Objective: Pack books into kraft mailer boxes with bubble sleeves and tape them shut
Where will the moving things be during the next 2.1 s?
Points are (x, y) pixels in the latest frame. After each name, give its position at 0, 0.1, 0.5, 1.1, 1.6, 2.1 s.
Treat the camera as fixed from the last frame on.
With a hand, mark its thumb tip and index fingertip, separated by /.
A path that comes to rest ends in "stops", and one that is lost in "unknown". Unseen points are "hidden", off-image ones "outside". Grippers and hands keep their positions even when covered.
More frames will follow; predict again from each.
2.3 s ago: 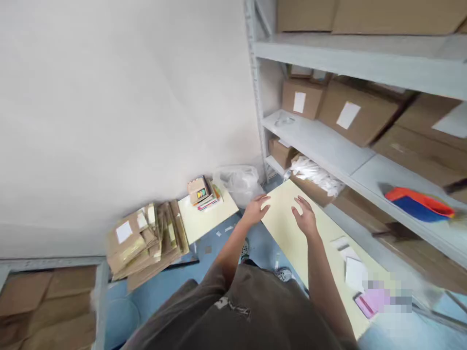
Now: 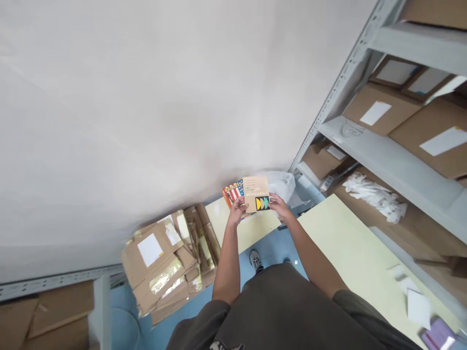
tan book with colorful arrow design: (256, 193) (267, 195) (348, 213) outside outside outside
left hand: (250, 203)/(246, 197) (257, 204)/(254, 197) (316, 216)/(312, 204) (424, 255)/(421, 247) (433, 246)/(434, 229) (416, 231)/(417, 219)
right hand: (268, 205)/(268, 194) (275, 207)/(276, 196) (341, 228)/(342, 216) outside (450, 263)/(461, 253) (456, 258)/outside

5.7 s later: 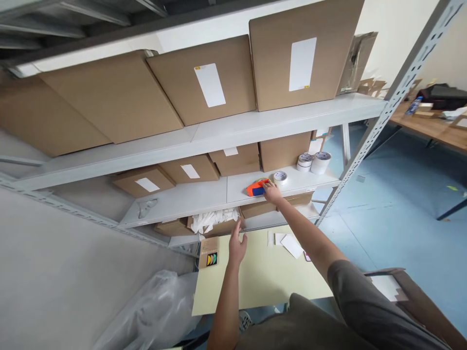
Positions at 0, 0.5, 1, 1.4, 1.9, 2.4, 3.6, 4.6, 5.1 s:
orange and blue tape dispenser: (258, 188) (264, 205) (289, 263) (295, 273) (298, 277) stops
translucent bubble sleeve: hidden hidden hidden hidden hidden hidden hidden (89, 338) (178, 285)
left hand: (244, 234)/(239, 220) (231, 245)/(228, 232) (233, 263)/(234, 249) (233, 291)/(232, 276) (205, 331)/(201, 315) outside (124, 334)/(118, 332) (117, 338)/(112, 332) (171, 308)/(172, 303)
right hand: (264, 193)/(259, 184) (270, 213)/(267, 211) (291, 272)/(292, 270) (298, 282)/(301, 281) (253, 277)/(249, 266) (196, 307)/(192, 295) (162, 313)/(157, 308) outside/(74, 340) (172, 302)/(186, 281)

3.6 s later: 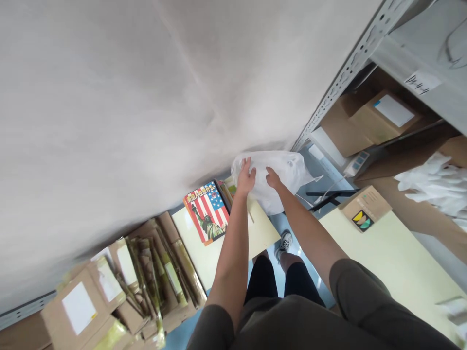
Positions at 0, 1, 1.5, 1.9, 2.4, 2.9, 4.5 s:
translucent bubble sleeve: hidden (281, 171) outside outside outside (452, 334) (422, 313)
left hand: (255, 167)/(250, 157) (271, 181)/(267, 167) (379, 268)/(381, 263) outside/(418, 336) (450, 319)/(425, 297) (423, 287)/(406, 275) (354, 274)/(359, 275)
right hand: (266, 175)/(263, 165) (323, 215)/(317, 181) (444, 309)/(444, 282) outside outside outside (407, 309)/(402, 303)

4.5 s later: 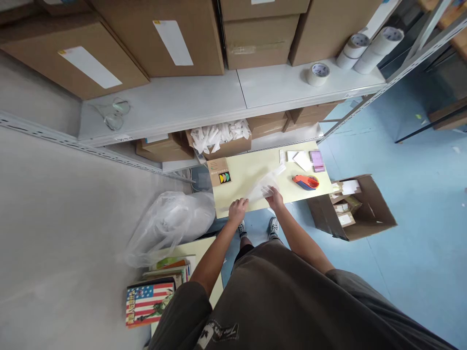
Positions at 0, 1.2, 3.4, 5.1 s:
tan book with colorful arrow design: (220, 172) (220, 172) (226, 202) (228, 201)
translucent bubble sleeve: (263, 186) (260, 193) stops
left hand: (244, 205)/(250, 200) (238, 208)/(234, 197) (224, 214)/(220, 206) (225, 213)/(225, 211)
right hand: (270, 185)/(269, 185) (279, 198)/(278, 196) (238, 209)/(239, 207) (242, 216)/(237, 206)

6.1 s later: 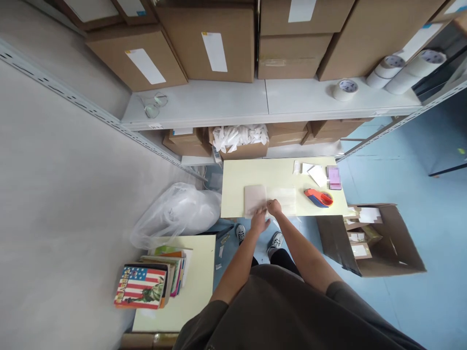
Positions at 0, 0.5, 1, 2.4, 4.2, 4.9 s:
tan book with colorful arrow design: (255, 199) (253, 198) (243, 196) (229, 173) (234, 176) (234, 176)
translucent bubble sleeve: (271, 200) (269, 200) (256, 197) (225, 174) (233, 177) (233, 177)
left hand: (268, 219)/(267, 210) (248, 208)/(248, 203) (240, 199)/(236, 194) unknown

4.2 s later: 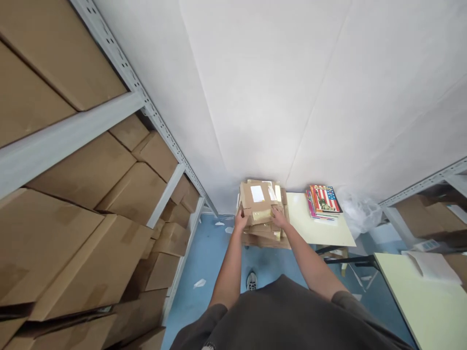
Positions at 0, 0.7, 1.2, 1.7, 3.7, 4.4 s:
kraft mailer box with white label: (260, 201) (258, 193) (328, 191) (449, 246) outside outside
left hand: (247, 215)/(245, 211) (243, 206)/(241, 199) (304, 199)/(299, 187) (406, 231)/(398, 223) outside outside
right hand: (269, 216)/(267, 207) (274, 206)/(276, 198) (349, 217)/(346, 208) outside outside unknown

